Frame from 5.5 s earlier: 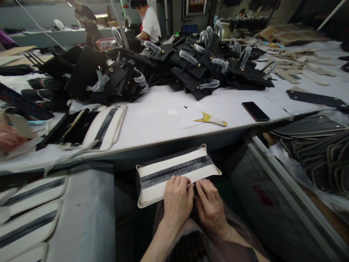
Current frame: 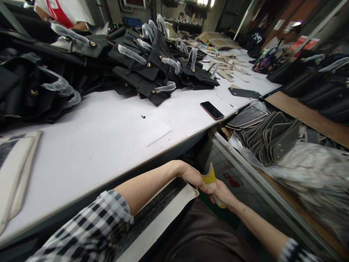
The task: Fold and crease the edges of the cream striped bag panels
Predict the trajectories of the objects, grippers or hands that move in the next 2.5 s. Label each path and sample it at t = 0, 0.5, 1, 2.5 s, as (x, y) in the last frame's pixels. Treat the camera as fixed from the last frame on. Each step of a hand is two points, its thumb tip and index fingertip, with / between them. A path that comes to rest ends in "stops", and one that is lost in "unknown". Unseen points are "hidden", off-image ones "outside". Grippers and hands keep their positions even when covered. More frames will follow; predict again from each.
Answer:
yellow forked scraper with white-wrapped handle: (214, 186) (215, 208) (210, 206) (199, 209)
left hand: (213, 195)/(203, 195) (194, 195)/(204, 187) (193, 193)/(203, 184) (189, 190)/(201, 190)
right hand: (204, 183)/(206, 189) (206, 200)/(209, 206) (201, 196)/(202, 203) (190, 192)/(191, 205)

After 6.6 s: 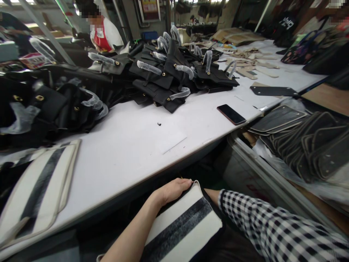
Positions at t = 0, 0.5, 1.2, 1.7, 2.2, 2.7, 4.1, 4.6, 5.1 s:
cream striped bag panel with black body: (172, 229) (172, 233) (171, 238) (173, 236) (173, 237) (173, 238) (172, 241) (172, 243) (171, 239)
yellow forked scraper with white-wrapped handle: hidden hidden (225, 184) (206, 174) (204, 175) (205, 177) (209, 182) (212, 190) (214, 198)
left hand: (194, 181)/(195, 192) (195, 188)/(196, 179) (198, 193)/(194, 176) (200, 193)/(193, 173) (199, 190)/(199, 185) (198, 191)/(199, 183) (198, 192)/(200, 185) (196, 183)/(198, 190) (196, 190)/(196, 185)
right hand: (188, 186)/(187, 187) (192, 189)/(190, 189) (213, 186)/(221, 194) (192, 173)/(203, 172) (188, 177)/(197, 174) (188, 176)/(198, 174) (192, 177)/(201, 178) (193, 185)/(203, 186) (198, 185)/(210, 195)

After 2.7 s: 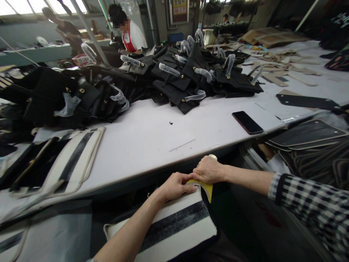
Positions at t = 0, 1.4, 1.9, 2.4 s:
yellow forked scraper with white-wrapped handle: (206, 180) (210, 186) (212, 194) (212, 203)
left hand: (196, 191)/(199, 184) (196, 192)/(199, 186) (195, 183)/(197, 191) (195, 190)/(196, 186)
right hand: (190, 176)/(200, 176) (193, 178)/(202, 181) (193, 185)/(203, 189) (197, 185)/(209, 199)

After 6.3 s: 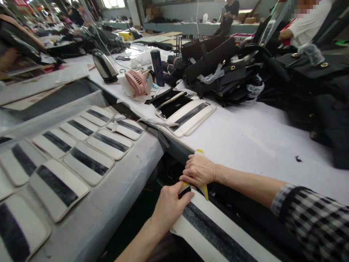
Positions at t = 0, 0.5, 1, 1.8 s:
cream striped bag panel with black body: (218, 234) (218, 238) (219, 242) (221, 244)
yellow forked scraper with white-wrapped handle: (197, 176) (202, 177) (206, 183) (217, 192)
left hand: (193, 193)/(188, 198) (191, 191)/(190, 195) (192, 193)/(190, 195) (192, 189)/(197, 182)
right hand: (181, 179)/(192, 178) (183, 179)/(194, 179) (185, 180)/(197, 183) (208, 174)/(207, 192)

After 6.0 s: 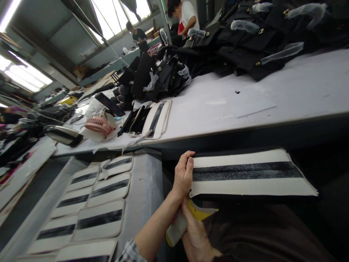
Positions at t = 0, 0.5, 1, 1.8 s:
yellow forked scraper with white-wrapped handle: (187, 218) hidden hidden (202, 217)

